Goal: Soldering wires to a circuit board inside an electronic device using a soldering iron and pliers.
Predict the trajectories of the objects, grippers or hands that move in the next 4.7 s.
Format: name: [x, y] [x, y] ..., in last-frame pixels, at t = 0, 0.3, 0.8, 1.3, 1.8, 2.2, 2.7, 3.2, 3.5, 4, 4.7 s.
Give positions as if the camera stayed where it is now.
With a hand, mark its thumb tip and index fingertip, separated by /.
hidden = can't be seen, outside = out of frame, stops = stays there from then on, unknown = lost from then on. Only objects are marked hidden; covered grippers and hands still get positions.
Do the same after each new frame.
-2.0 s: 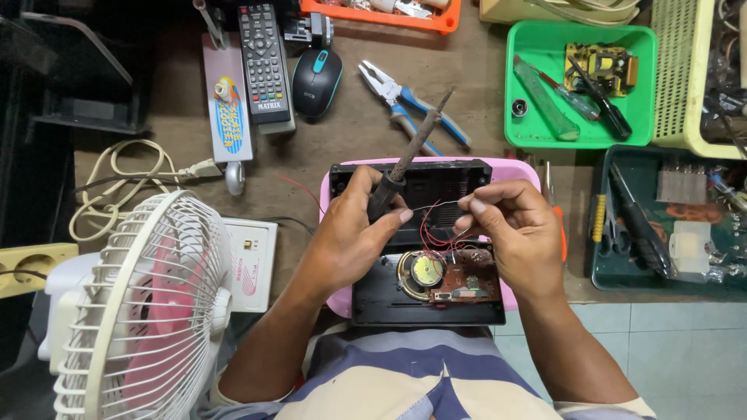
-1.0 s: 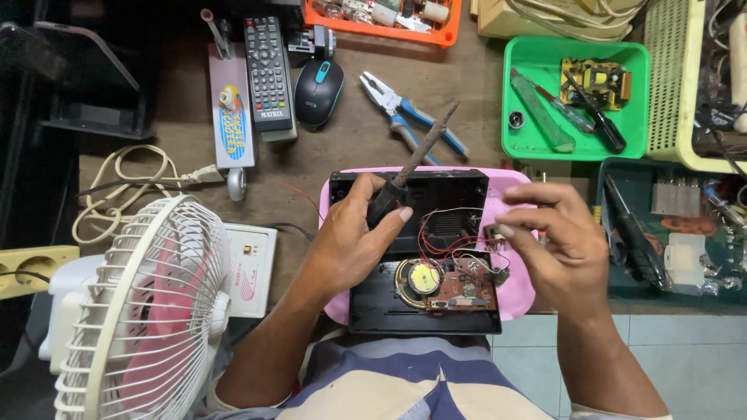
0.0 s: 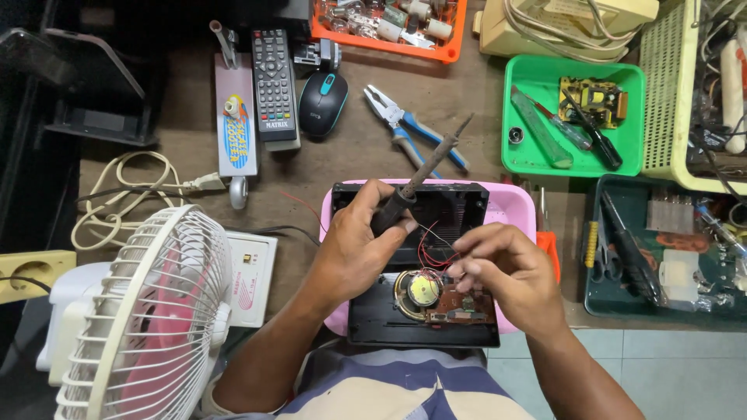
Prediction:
soldering iron with black handle: [407, 191] [417, 202] [422, 213] [423, 214] stops
thin silver solder wire: [435, 236] [454, 255] [533, 203] [525, 191] stops
left hand: [408, 224]/[406, 205] [416, 233]/[411, 214] [413, 235]/[402, 227] [415, 237]/[402, 224] [416, 238]/[403, 227] [417, 236]/[410, 223] stops
right hand: [469, 259]/[470, 255] [469, 249]/[465, 244] [542, 221]/[549, 215] [533, 220]/[541, 212] [536, 216]/[541, 209] [536, 211]/[538, 207] [537, 212]/[539, 206] [539, 209]/[540, 205] [534, 209]/[537, 203] [540, 212]/[541, 206] [534, 209]/[535, 203]

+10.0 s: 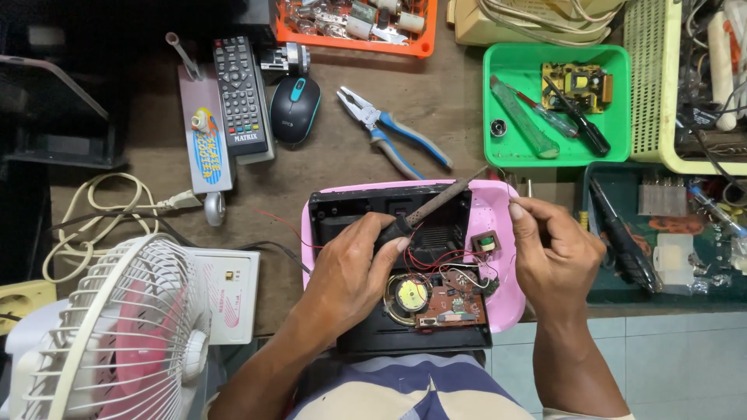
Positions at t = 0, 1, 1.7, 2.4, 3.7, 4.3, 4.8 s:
soldering iron with black handle: [409, 220] [410, 223] [410, 223] [410, 223] [411, 224] [410, 225] [397, 238]
thin silver solder wire: [508, 187] [498, 187] [496, 188] [499, 188] [499, 188] [503, 195] [493, 227]
left hand: [401, 239]/[397, 226] [404, 240]/[398, 228] [403, 242]/[398, 231] [404, 241]/[396, 231] [406, 242]/[397, 231] [403, 243]/[396, 229] [385, 259]/[372, 256]
right hand: [518, 201]/[514, 199] [508, 201]/[504, 198] [506, 199]/[503, 197] [507, 199]/[504, 196] [508, 198]/[504, 198] [515, 211]/[511, 209] [512, 245]/[511, 243]

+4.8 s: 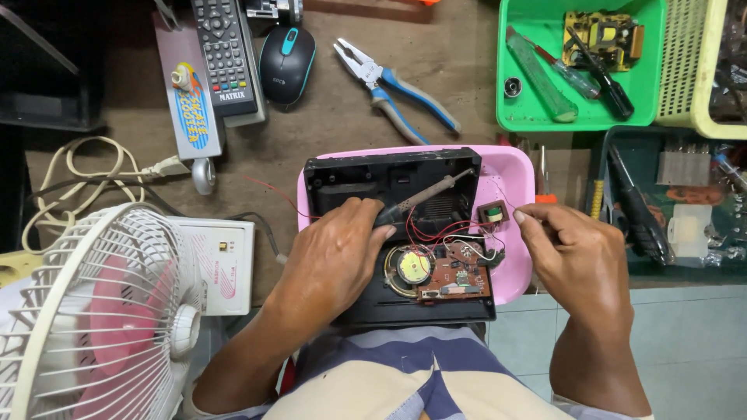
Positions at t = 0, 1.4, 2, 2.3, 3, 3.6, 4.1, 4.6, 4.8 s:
thin silver solder wire: [504, 196] [466, 188] [461, 187] stops
right hand: [525, 216]/[522, 214] [478, 207]/[485, 218] stops

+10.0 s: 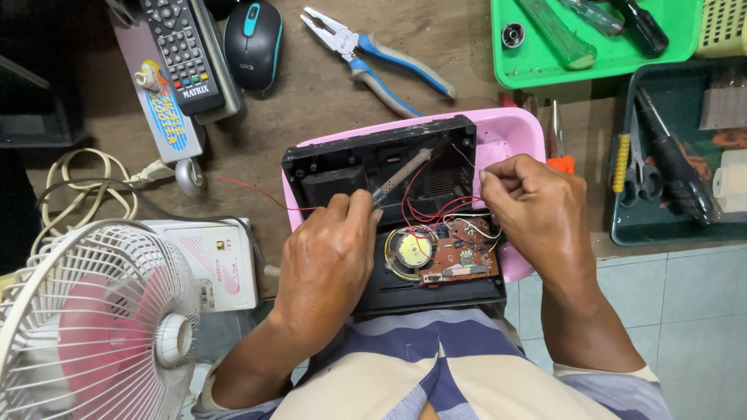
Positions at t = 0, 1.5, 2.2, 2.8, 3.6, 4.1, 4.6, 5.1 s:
left hand: [375, 212]/[364, 220] [378, 211]/[368, 217] [377, 211]/[367, 217] [379, 212]/[370, 218] [379, 211]/[368, 217] [380, 211]/[370, 213] [379, 211]/[369, 209] [374, 211]/[367, 205]

